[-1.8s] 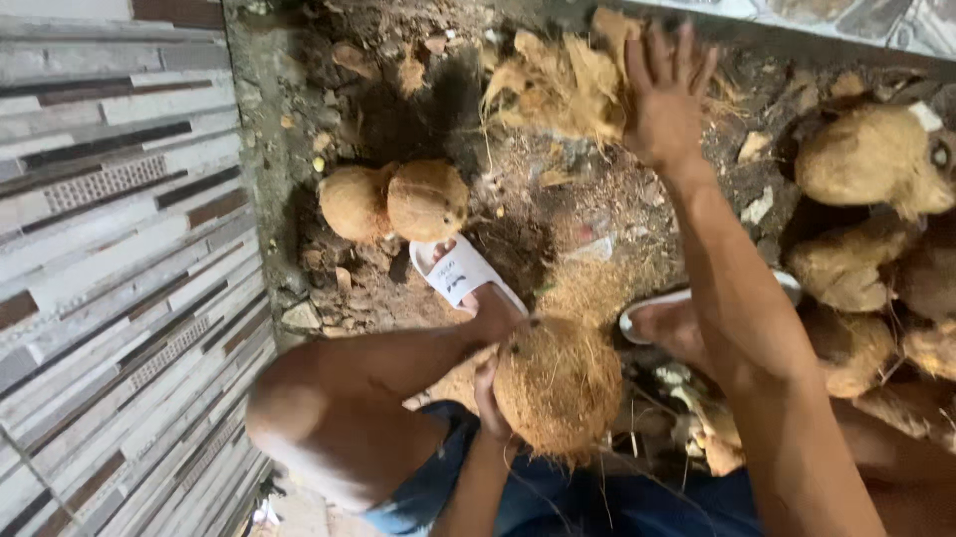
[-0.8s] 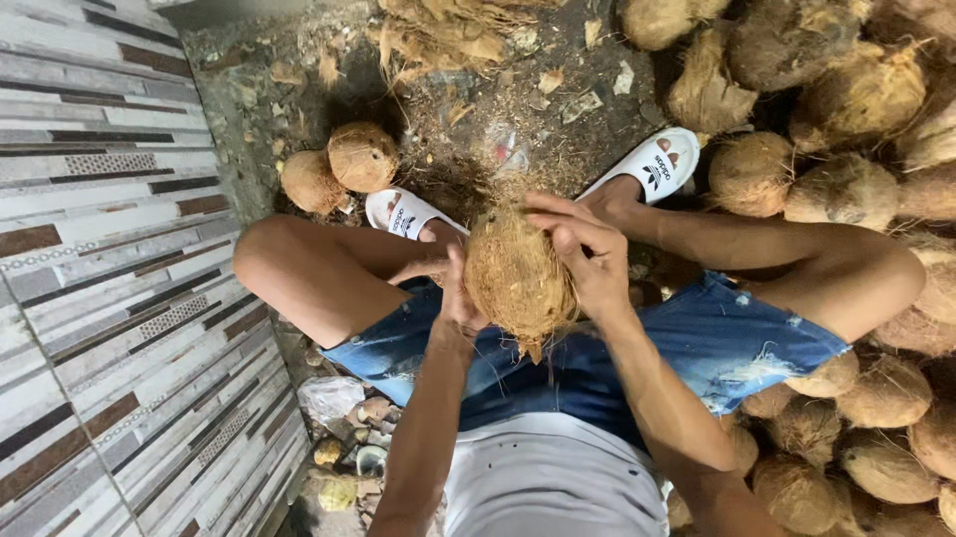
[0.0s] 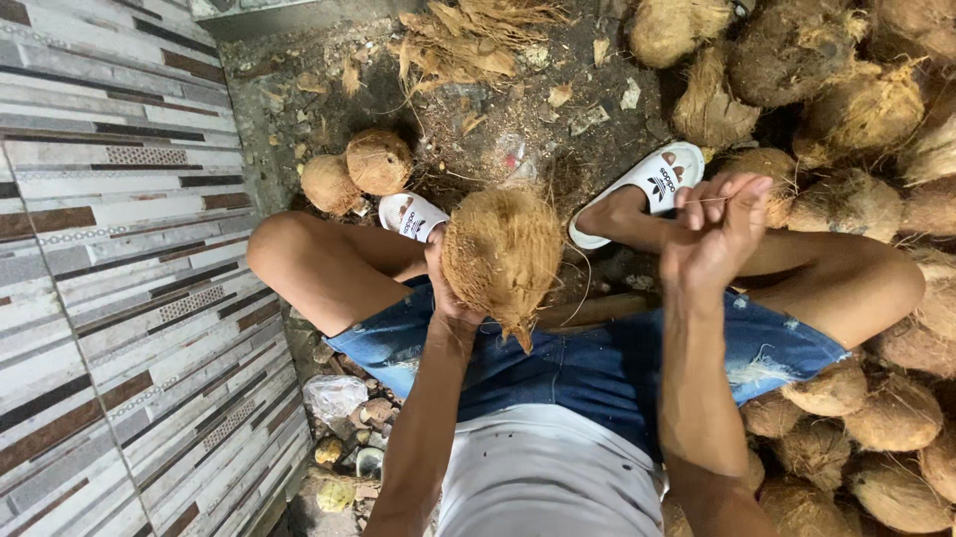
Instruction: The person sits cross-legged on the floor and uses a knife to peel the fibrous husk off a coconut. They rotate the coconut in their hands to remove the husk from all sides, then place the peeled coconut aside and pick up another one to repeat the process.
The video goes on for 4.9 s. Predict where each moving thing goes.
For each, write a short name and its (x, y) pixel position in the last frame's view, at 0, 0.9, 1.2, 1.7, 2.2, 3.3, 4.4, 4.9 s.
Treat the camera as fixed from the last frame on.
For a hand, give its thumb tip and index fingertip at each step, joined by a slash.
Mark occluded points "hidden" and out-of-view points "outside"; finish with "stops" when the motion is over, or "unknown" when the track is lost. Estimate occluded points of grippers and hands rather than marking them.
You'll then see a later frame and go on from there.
brown husked coconut: (502, 257) (507, 229) (531, 240) (507, 246) (495, 255) (486, 227) (496, 249) (475, 205)
left hand: (439, 219)/(479, 218) (446, 220)/(468, 206) (483, 225)/(505, 206) (448, 230)/(461, 207) (447, 226)/(471, 208) (421, 217)/(449, 197) (439, 212)/(459, 211) (439, 157)/(419, 179)
right hand: (754, 191)/(719, 200) (577, 293)/(554, 324) (580, 334)/(574, 343) (565, 268)/(570, 257) (674, 203)/(650, 251) (535, 353)/(569, 366) (507, 17)/(508, 13) (457, 138)/(470, 136)

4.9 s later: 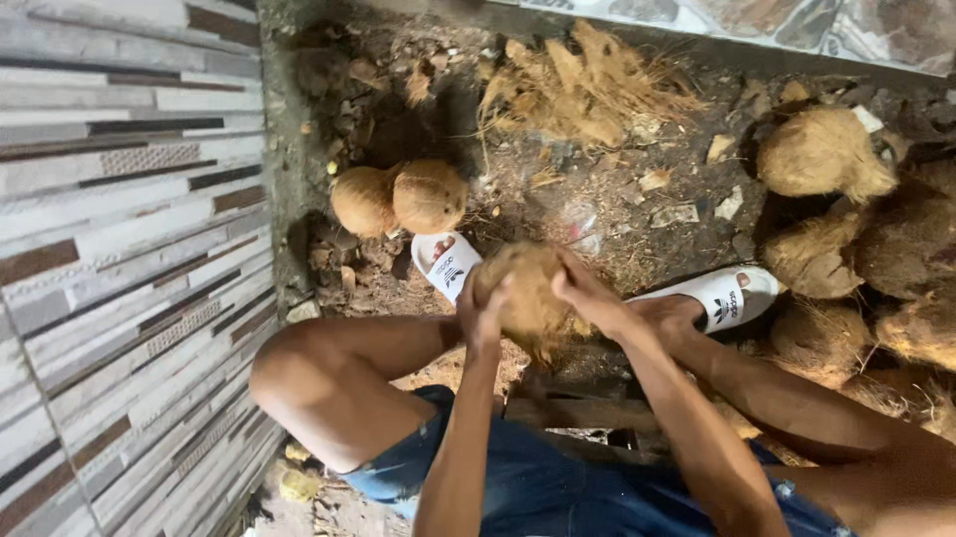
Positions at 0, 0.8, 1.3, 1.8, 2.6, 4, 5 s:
brown husked coconut: (529, 295) (496, 194) stops
tan fibrous coconut with a tuft: (820, 152) (820, 152) (820, 152) (820, 152) (819, 154) (753, 169) (534, 385)
left hand: (518, 275)/(480, 266) (534, 222)/(485, 203) (537, 236)/(495, 216) (615, 307)/(587, 275) (849, 229)/(808, 197) (784, 231)/(768, 190) (433, 369)/(485, 342)
right hand: (551, 274)/(555, 245) (492, 220)/(538, 175) (505, 262)/(525, 223) (633, 342)/(634, 314) (813, 172)/(866, 139) (762, 234)/(860, 175) outside/(677, 493)

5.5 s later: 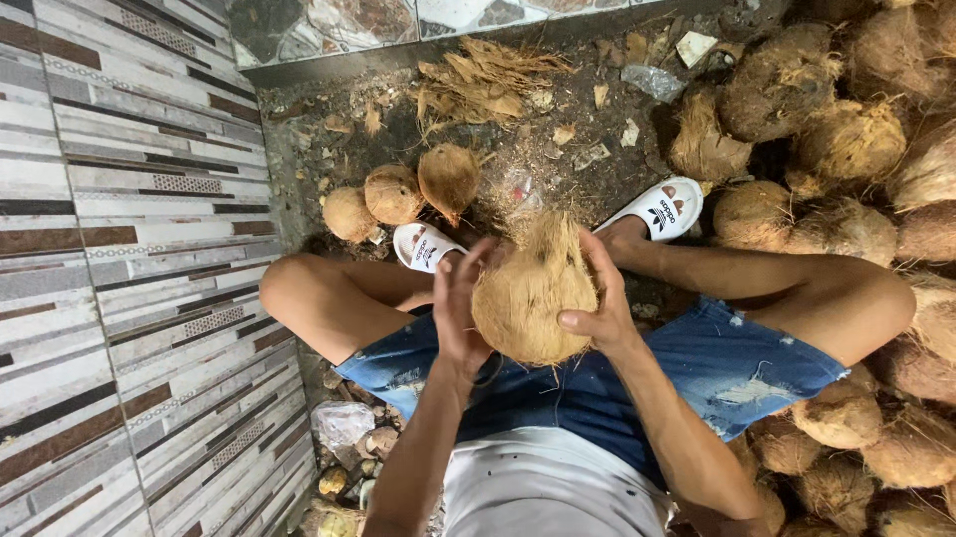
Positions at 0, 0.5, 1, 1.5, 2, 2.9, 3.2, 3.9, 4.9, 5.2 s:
tan fibrous coconut with a tuft: (533, 300) (518, 309) (519, 327) (523, 328) (514, 322) (525, 286) (484, 283) (526, 296) (533, 292) (537, 287)
bunch of coconut husk strips: hidden hidden hidden hidden (597, 265) (646, 234) (715, 221) hidden hidden (590, 265)
left hand: (427, 284)/(495, 242) (464, 291)/(500, 283) (470, 299)/(503, 285) (467, 293)/(508, 279) (460, 278)/(512, 266) (458, 272)/(513, 257) (452, 302)/(492, 267) (485, 281)/(522, 276) (492, 277)/(527, 270) (493, 279)/(521, 270)
right hand: (559, 328)/(575, 231) (539, 323)/(558, 255) (547, 307)/(551, 277) (571, 282)/(558, 281) (605, 265)/(598, 260) (655, 250)/(644, 246) (731, 235)/(727, 198) (547, 277)/(546, 265) (585, 244)/(569, 267) (617, 246)/(595, 264)

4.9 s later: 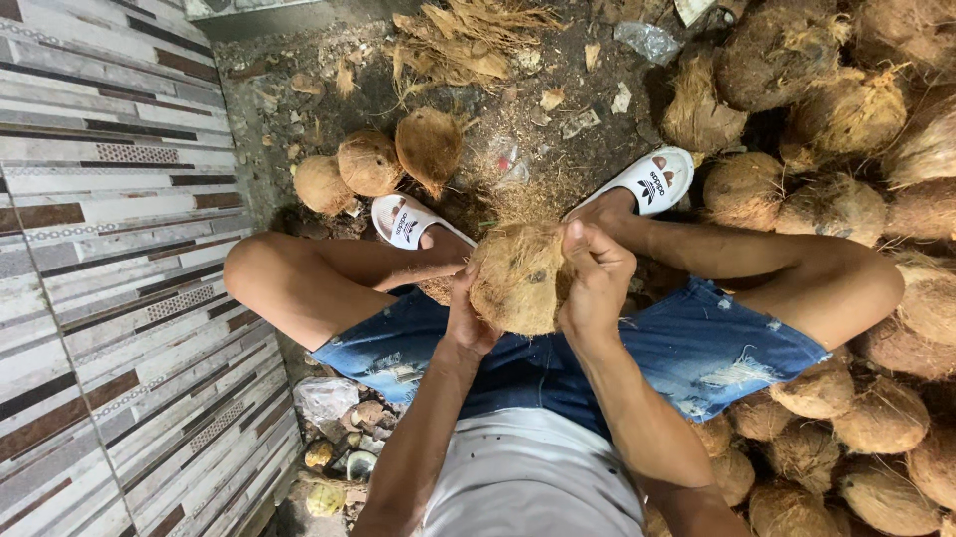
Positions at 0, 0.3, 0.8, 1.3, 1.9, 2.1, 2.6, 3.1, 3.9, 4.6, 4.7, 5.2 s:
tan fibrous coconut with a tuft: (518, 277) (522, 272) (514, 261) (520, 269) (488, 262) (487, 266) (485, 251) (472, 274) (421, 244) (438, 225) (445, 225) (478, 252)
bunch of coconut husk strips: hidden (579, 246) (577, 244) (574, 242) (596, 219) (599, 223) (557, 257) (580, 275) (590, 244) (543, 140) (531, 92) outside
left hand: (475, 258)/(512, 247) (476, 259)/(505, 247) (456, 232)/(506, 236) (475, 262)/(525, 236) (445, 253)/(495, 227) (439, 256)/(495, 240) (417, 236)/(447, 224) (439, 266)/(470, 241) (407, 265)/(440, 238) (381, 230)/(421, 207) (390, 228)/(428, 209) (432, 245)/(465, 243)
right hand: (574, 225)/(557, 249) (608, 227)/(584, 245) (555, 250)/(554, 242) (605, 234)/(590, 248) (598, 231)/(596, 201) (611, 226)/(602, 206) (520, 281)/(551, 246) (556, 317)/(583, 307) (563, 269)/(575, 264) (525, 166)/(520, 156) (519, 111)/(516, 104) outside

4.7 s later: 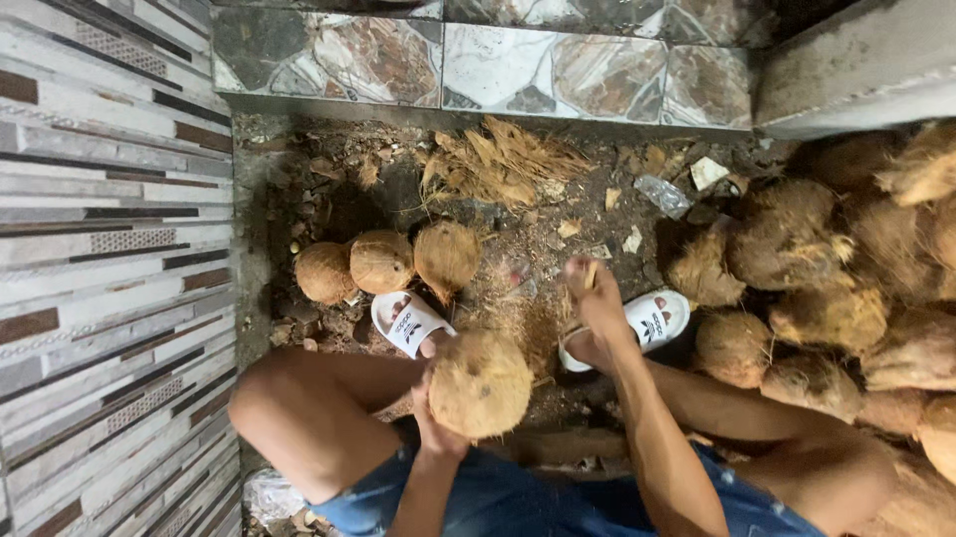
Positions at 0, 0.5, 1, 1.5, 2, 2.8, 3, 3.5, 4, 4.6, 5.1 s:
tan fibrous coconut with a tuft: (480, 383) (496, 392) (506, 381) (532, 403) (589, 482) (591, 528) (567, 516) (546, 478) (547, 461) (499, 431) (508, 458)
bunch of coconut husk strips: (589, 274) (512, 120) (521, 131) hidden hidden hidden hidden hidden hidden hidden hidden
tuft of coconut husk fibres: hidden hidden hidden hidden hidden hidden hidden hidden (648, 460) (693, 443) (652, 482)
left hand: (424, 384)/(459, 356) (451, 382)/(480, 374) (455, 384)/(477, 368) (495, 385)/(510, 372) (566, 438)/(575, 418) (510, 449)/(589, 454) (503, 444)/(561, 450) (475, 441)/(510, 417) (468, 438)/(498, 418) (434, 434)/(463, 419) (475, 429)/(503, 414)
right hand: (570, 283)/(566, 273) (501, 146)/(526, 120) (541, 158)/(548, 137) (609, 443)/(583, 391) (627, 531)/(615, 506) outside/(613, 468) outside/(609, 466) (627, 478)/(615, 463) (686, 469)/(657, 444) (694, 451)/(693, 439) (630, 475)/(611, 485)

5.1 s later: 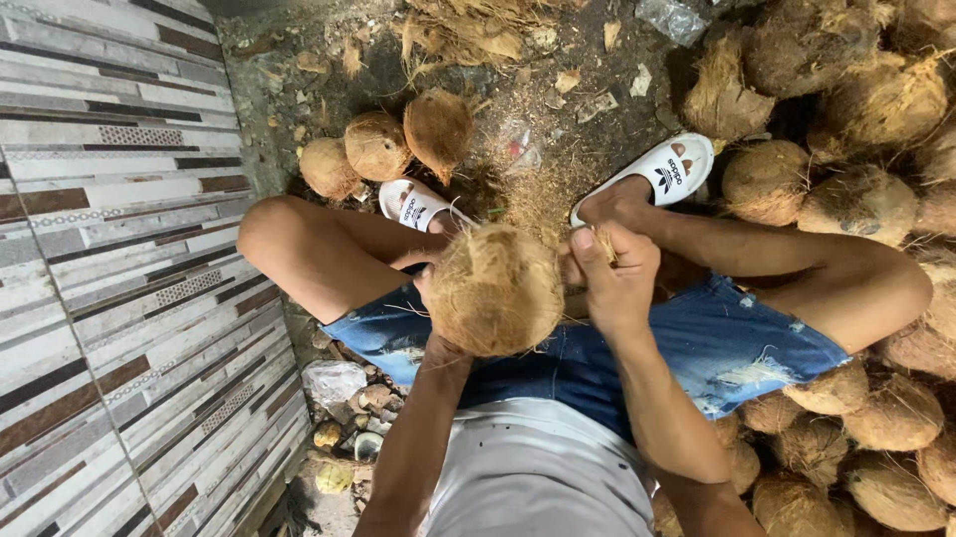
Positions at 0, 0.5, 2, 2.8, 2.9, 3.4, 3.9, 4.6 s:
tan fibrous coconut with a tuft: (496, 289) (514, 292) (509, 284) (520, 305) (520, 304) (519, 301) (530, 291) (552, 260)
tuft of coconut husk fibres: (603, 243) (590, 249) (593, 247) (596, 255) (597, 255) (599, 260) (626, 247) (653, 251)
left hand: (457, 262)/(488, 252) (462, 261)/(494, 253) (456, 262)/(488, 248) (473, 272)/(497, 260) (473, 272)/(502, 258) (470, 270)/(500, 262) (482, 272)/(514, 245) (507, 234)/(538, 223)
right hand: (577, 236)/(564, 257) (563, 249)/(548, 242) (582, 236)/(559, 220) (578, 273)/(552, 277) (580, 285)/(549, 286) (570, 247)/(557, 269) (614, 238)/(591, 269) (631, 237)/(605, 260)

